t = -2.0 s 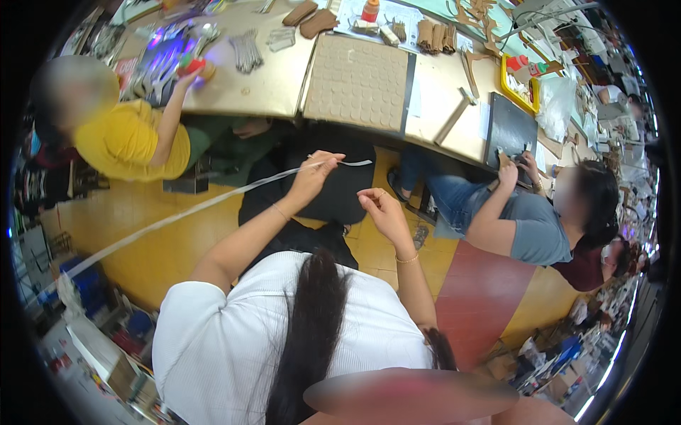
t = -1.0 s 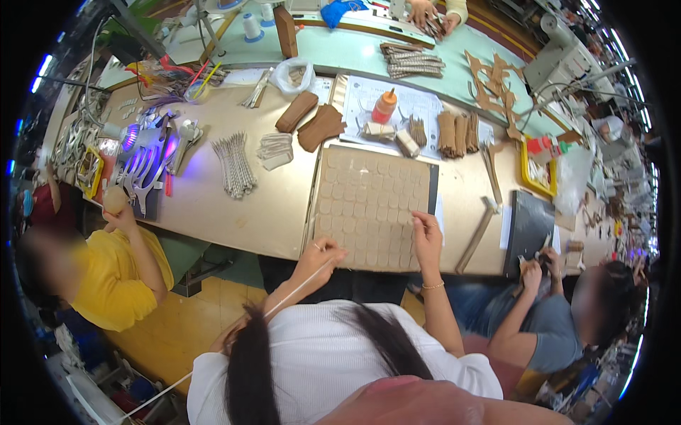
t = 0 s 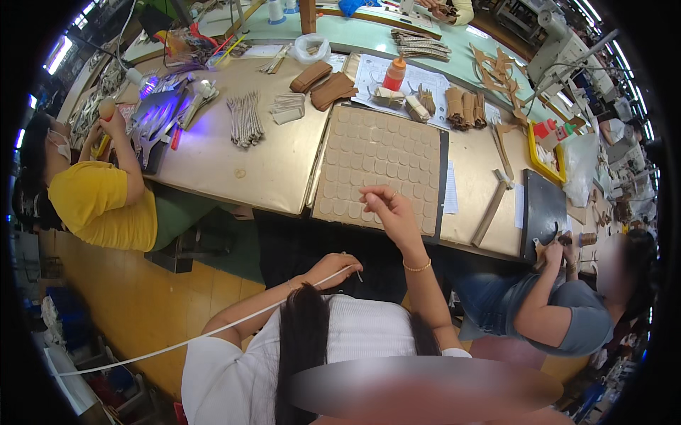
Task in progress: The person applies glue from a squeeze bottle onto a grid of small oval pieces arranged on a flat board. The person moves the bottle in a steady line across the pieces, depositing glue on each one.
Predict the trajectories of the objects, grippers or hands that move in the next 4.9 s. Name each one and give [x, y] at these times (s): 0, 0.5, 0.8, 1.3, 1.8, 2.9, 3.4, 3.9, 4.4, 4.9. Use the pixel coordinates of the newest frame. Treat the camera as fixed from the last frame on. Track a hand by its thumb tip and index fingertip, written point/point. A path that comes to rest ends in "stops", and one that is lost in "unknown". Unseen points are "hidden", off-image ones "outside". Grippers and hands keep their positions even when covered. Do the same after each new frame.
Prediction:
orange glue squeeze bottle: [394, 74] [394, 74] [394, 74] [394, 74] [394, 74] [397, 80] [454, 73] [466, 162] [474, 196] [461, 195]
long thin white strip: [213, 333] [192, 318] [192, 319] [181, 326] [159, 305] [178, 239] [196, 232] [192, 230] [196, 243] [167, 268]
left hand: [360, 266]/[360, 268] [323, 269]/[321, 266] [296, 283]/[299, 291] [293, 280]/[292, 291] [285, 269]/[285, 273] [291, 176]/[289, 185] [288, 174]/[288, 184] [274, 168]/[285, 167] [303, 204]/[302, 215] [307, 206]/[305, 219]
right hand: [367, 196]/[360, 191] [385, 297]/[382, 294] [387, 309]/[376, 319] [385, 294]/[386, 302] [387, 291]/[393, 294] [412, 67]/[394, 82] [446, 95]/[464, 68] [465, 182]/[475, 148] [495, 200]/[493, 186] [488, 194]/[475, 182]

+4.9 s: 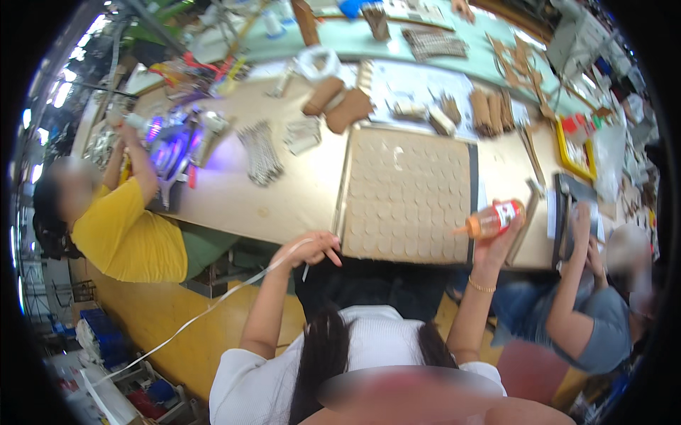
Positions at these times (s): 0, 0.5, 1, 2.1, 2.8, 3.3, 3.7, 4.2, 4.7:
orange glue squeeze bottle: [494, 219] [479, 198] [481, 201] [475, 203] stops
long thin white strip: [204, 312] [181, 311] [190, 310] [226, 281] [252, 251] [238, 264] [212, 282] [221, 280] [215, 283]
left hand: [336, 238]/[336, 250] [322, 234]/[331, 240] [322, 249]/[329, 241] [316, 233]/[325, 237] [308, 226]/[319, 232] [312, 228]/[323, 233] [315, 229]/[327, 234] stops
right hand: [521, 216]/[507, 201] [502, 194]/[487, 182] [505, 198]/[491, 184] [494, 196]/[481, 184] [493, 200]/[482, 190] stops

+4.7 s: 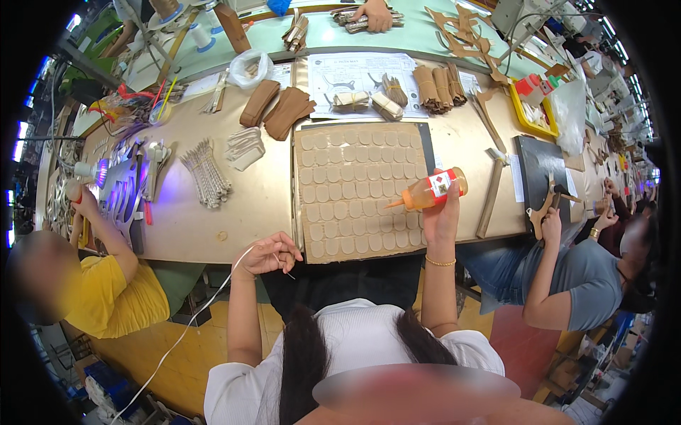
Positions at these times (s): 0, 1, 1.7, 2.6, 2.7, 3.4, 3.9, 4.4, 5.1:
orange glue squeeze bottle: [434, 189] [440, 190] [444, 193] [344, 100] [414, 168] [449, 212] [452, 211] stops
long thin white strip: [194, 319] [190, 329] [214, 303] [185, 342] [182, 322] [185, 330] stops
right hand: [456, 182]/[444, 169] [465, 185]/[448, 171] [469, 194]/[452, 178] [344, 65]/[324, 81] [433, 134]/[392, 146] [486, 205]/[441, 191] [488, 206]/[444, 190] [487, 200]/[440, 185] [489, 204]/[445, 187]

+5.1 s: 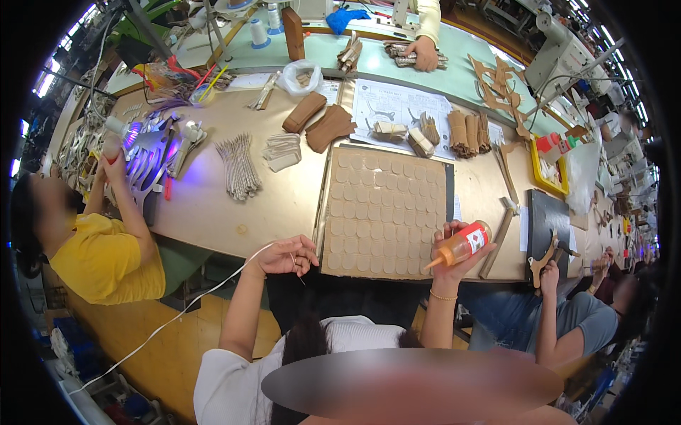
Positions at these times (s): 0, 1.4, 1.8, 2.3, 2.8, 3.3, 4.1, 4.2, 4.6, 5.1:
orange glue squeeze bottle: [463, 243] [474, 216] [486, 190] [479, 179] [479, 177] [478, 174] [494, 176] [492, 180] [476, 187] [471, 185]
long thin white strip: [184, 312] [190, 306] [201, 301] [204, 294] [214, 304] [252, 325] [251, 321] stops
left hand: [297, 242]/[313, 247] [296, 243]/[311, 247] [293, 243]/[308, 247] [291, 245]/[308, 249] [307, 257]/[308, 258] [324, 285]/[316, 235] stops
right hand: [497, 246]/[461, 225] [497, 221]/[487, 204] [504, 187]/[494, 183] [486, 169]/[487, 170] [485, 166]/[489, 167] [481, 165]/[486, 166] [517, 175]/[494, 171] [519, 177]/[497, 174] [485, 179]/[487, 180] [479, 176]/[481, 176]

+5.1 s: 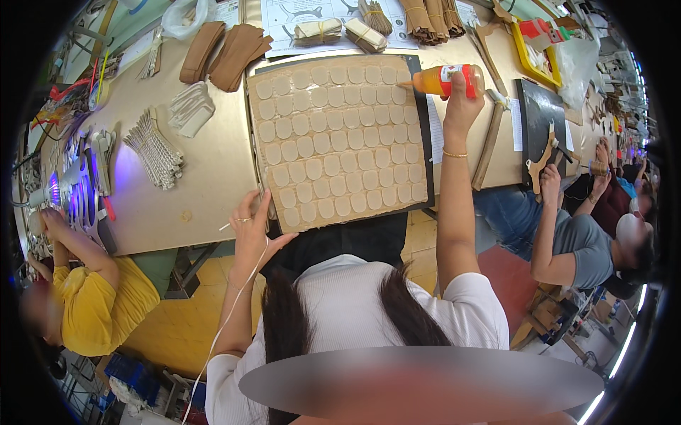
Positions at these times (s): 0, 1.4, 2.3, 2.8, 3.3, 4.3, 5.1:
orange glue squeeze bottle: [447, 81] [447, 58] [436, 75] [448, 61] [428, 58] [426, 73] [410, 66]
right hand: [457, 70]/[458, 68] [473, 50]/[453, 51] [440, 64]/[446, 61] [475, 52]/[454, 51] [432, 46]/[436, 46] [438, 63]/[440, 59] [419, 53]/[422, 49]

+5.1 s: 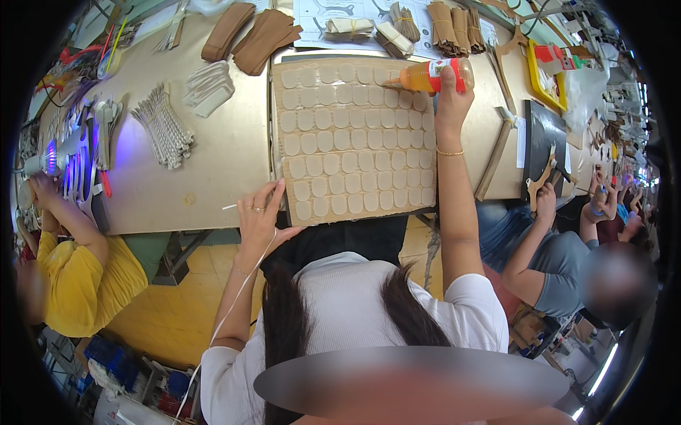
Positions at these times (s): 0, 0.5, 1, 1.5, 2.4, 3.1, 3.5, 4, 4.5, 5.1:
orange glue squeeze bottle: [434, 76] [426, 74] [441, 66] [430, 62] [420, 56] [403, 49] [433, 47] [423, 67] [411, 67] [433, 62]
right hand: [446, 65]/[446, 61] [432, 63]/[437, 59] [455, 54]/[451, 55] [438, 49]/[440, 48] [429, 42]/[430, 41] [393, 42]/[409, 32] [415, 43]/[436, 33] [426, 57]/[429, 53] [410, 59]/[420, 52] [434, 51]/[441, 47]

